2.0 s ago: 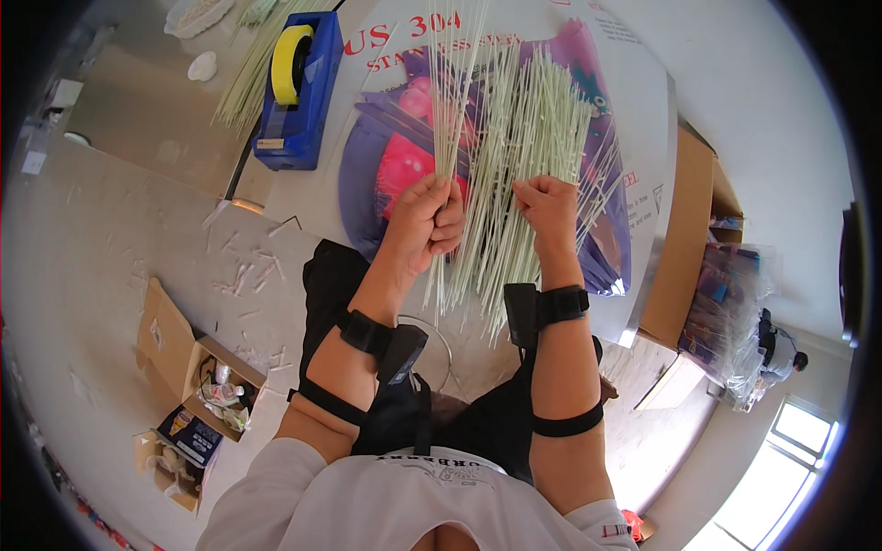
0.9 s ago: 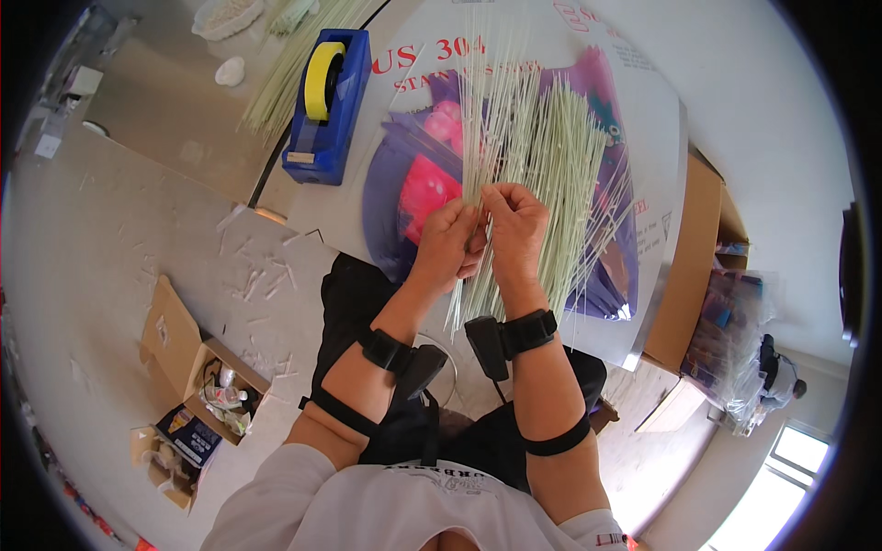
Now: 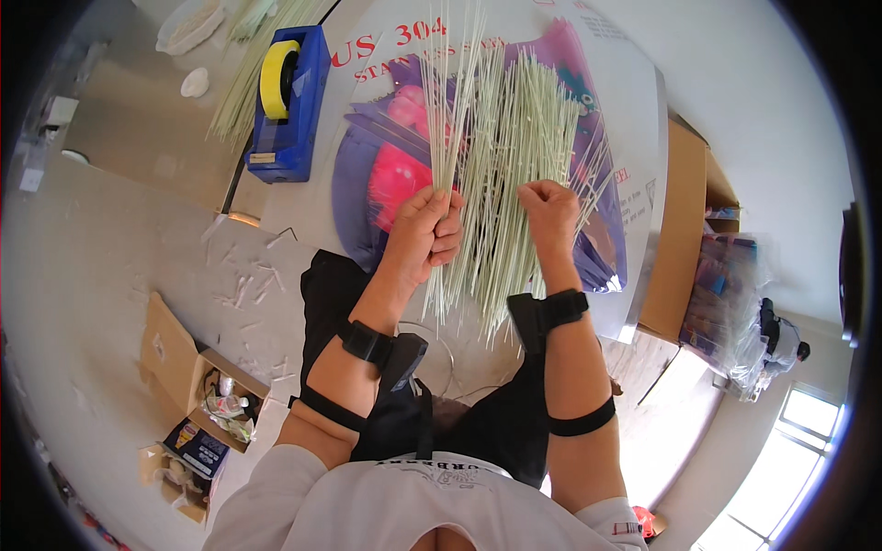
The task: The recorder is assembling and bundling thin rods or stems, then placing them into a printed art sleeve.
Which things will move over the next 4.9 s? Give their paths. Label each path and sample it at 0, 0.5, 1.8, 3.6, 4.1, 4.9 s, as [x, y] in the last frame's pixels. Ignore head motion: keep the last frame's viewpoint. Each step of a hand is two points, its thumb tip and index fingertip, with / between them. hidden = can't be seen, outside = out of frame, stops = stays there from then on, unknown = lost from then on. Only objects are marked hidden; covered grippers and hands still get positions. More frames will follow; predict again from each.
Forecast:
right hand: [526, 189]/[527, 193] [522, 188]/[528, 196] [522, 177]/[529, 182] [539, 196]/[542, 201] [556, 188]/[567, 198] [545, 193]/[548, 199]

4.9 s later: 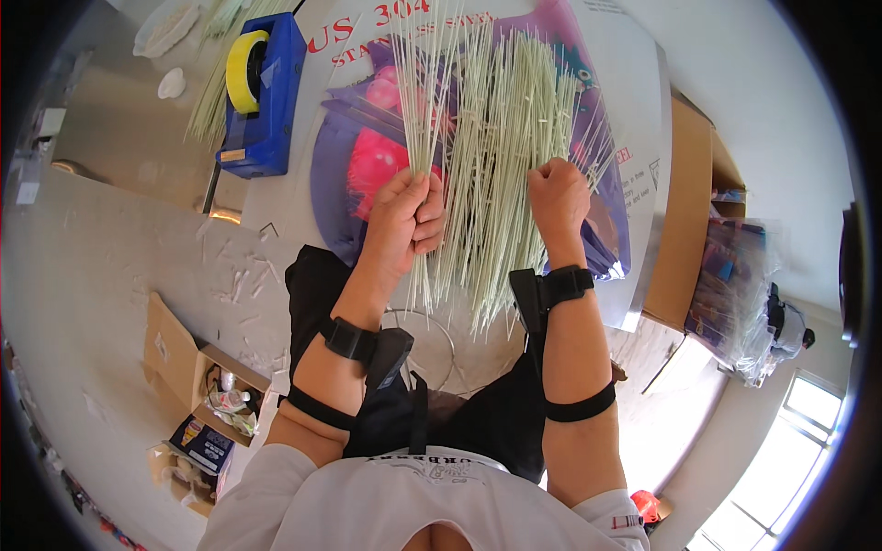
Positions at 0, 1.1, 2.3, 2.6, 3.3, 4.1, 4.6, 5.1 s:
right hand: [541, 175]/[544, 181] [494, 150]/[498, 158] [521, 148]/[529, 151] [520, 146]/[528, 155] [528, 139]/[541, 146] [477, 119]/[485, 127] [477, 141]/[479, 149] [460, 166]/[461, 171]

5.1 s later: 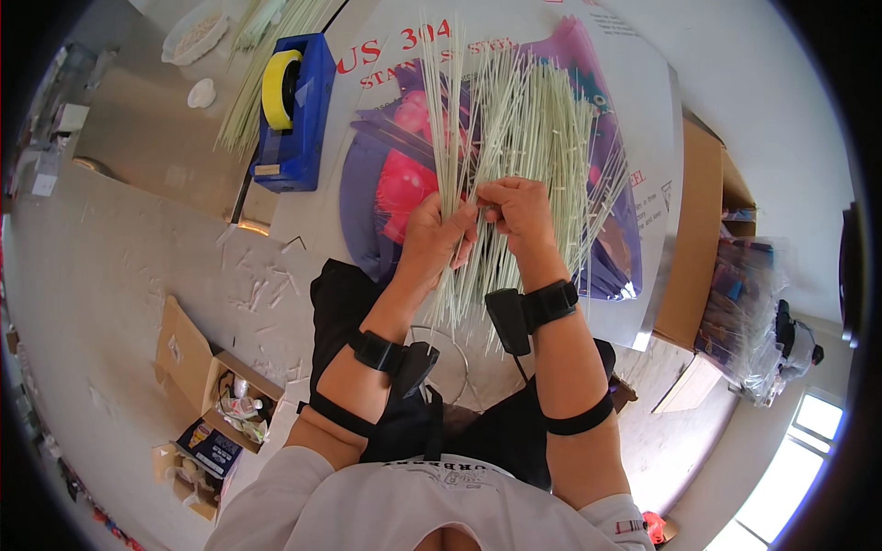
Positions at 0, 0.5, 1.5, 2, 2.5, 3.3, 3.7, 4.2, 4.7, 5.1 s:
bundle of thin pale green rods: [448, 168] [453, 167] [469, 166] [451, 173] [469, 182] [434, 161] [439, 170] [457, 180] [463, 186] [452, 185]
left hand: [468, 206]/[470, 210] [475, 213]/[471, 215] [479, 218]/[484, 210] [465, 200]/[472, 198] [484, 221]/[496, 207] [448, 208]/[466, 229] [441, 213]/[456, 232] [459, 224]/[464, 246] [461, 230]/[472, 241] [456, 226]/[468, 236]
right hand: [481, 188]/[482, 193] [510, 143]/[507, 145] [515, 118]/[510, 115] [528, 158]/[511, 162] [549, 314]/[508, 294] [484, 300]/[478, 305] [538, 221]/[545, 225] [535, 216]/[535, 224] [501, 222]/[500, 232] [550, 228]/[554, 236]

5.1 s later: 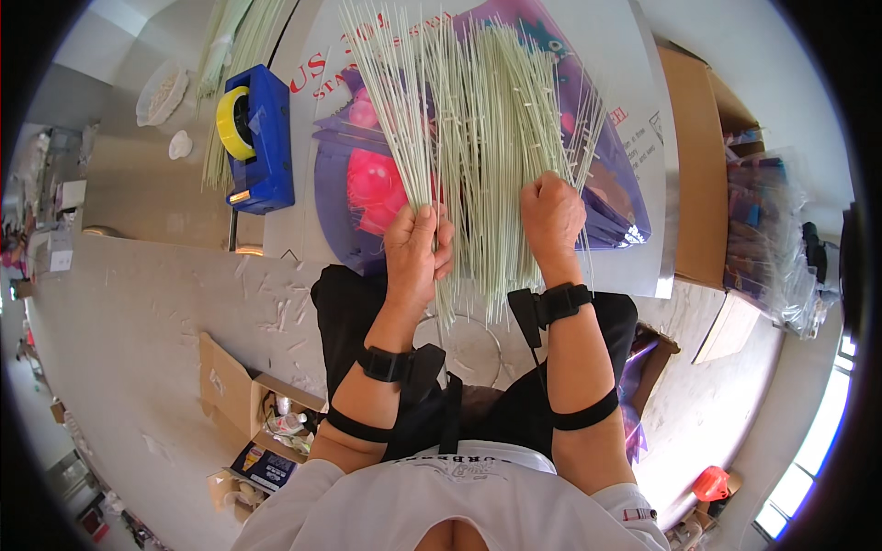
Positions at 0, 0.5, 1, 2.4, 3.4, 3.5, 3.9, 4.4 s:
bundle of thin pale green rods: [415, 168] [417, 168] hidden [420, 162] [403, 163] [403, 164] [407, 155] [409, 151]
right hand: [535, 188]/[541, 195] [512, 179]/[521, 185] [508, 170]/[519, 171] [457, 166]/[458, 169] [460, 162]/[471, 164] [465, 161]/[475, 164] [480, 161]/[489, 164] [485, 159]/[495, 165]

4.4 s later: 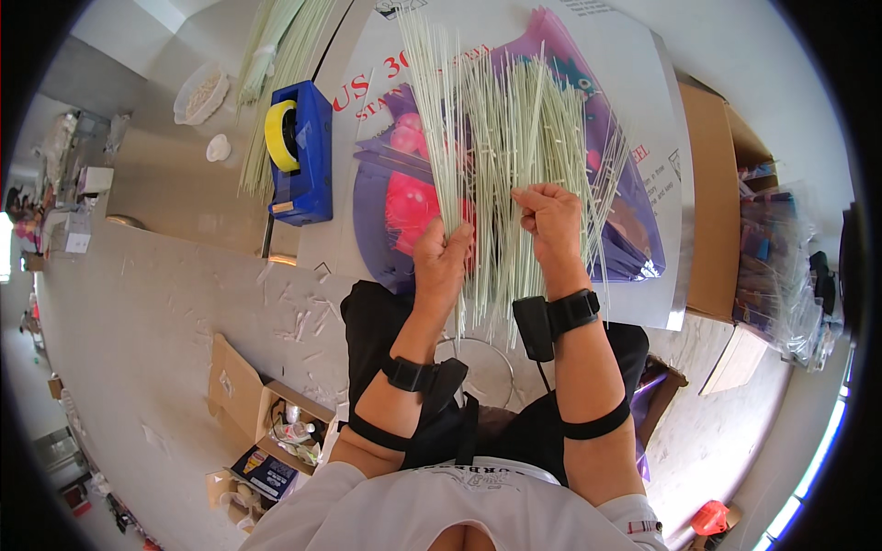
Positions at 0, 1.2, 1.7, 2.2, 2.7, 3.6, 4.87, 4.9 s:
left hand: [467, 225]/[469, 231] [468, 227]/[479, 229] [465, 228]/[478, 236] stops
right hand: [516, 191]/[524, 197] [483, 190]/[497, 197] [505, 176]/[510, 180] [482, 177]/[490, 186] [486, 182]/[493, 186] [478, 187]/[481, 187] [486, 177]/[489, 181] [486, 178]/[489, 182]

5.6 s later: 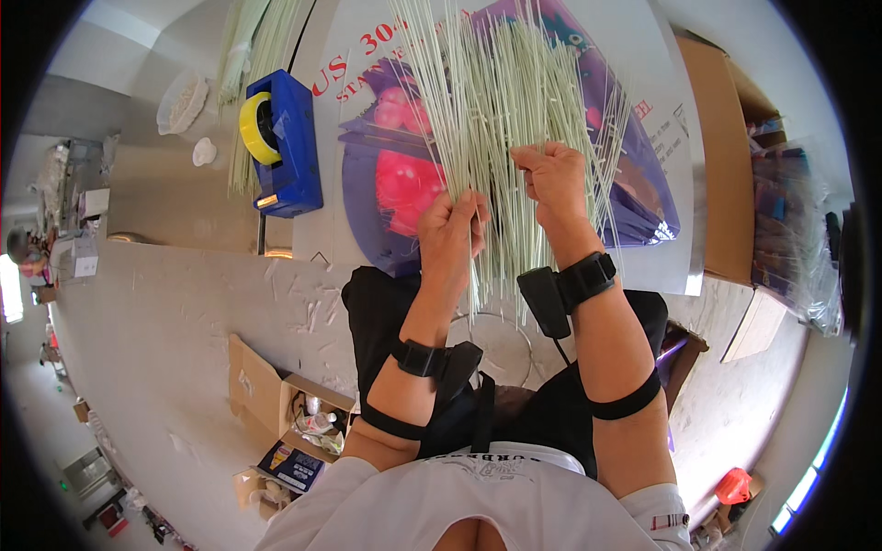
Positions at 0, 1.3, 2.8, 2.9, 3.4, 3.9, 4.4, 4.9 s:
bundle of thin pale green rods: [452, 152] [452, 151] [494, 154] [495, 154] [499, 147] stops
left hand: [470, 193]/[483, 201] [467, 196]/[480, 212] [499, 209]/[509, 231] [501, 210]/[509, 232] [507, 205]/[513, 226] [510, 206]/[512, 222] [514, 205]/[522, 213] [517, 208]/[521, 217]
right hand: [514, 153]/[517, 157] [493, 146]/[485, 158] [518, 160]/[527, 164] [517, 162]/[526, 166] [524, 165]/[529, 167] [547, 164]/[524, 159] [549, 168]/[525, 164] [550, 172]/[526, 164]

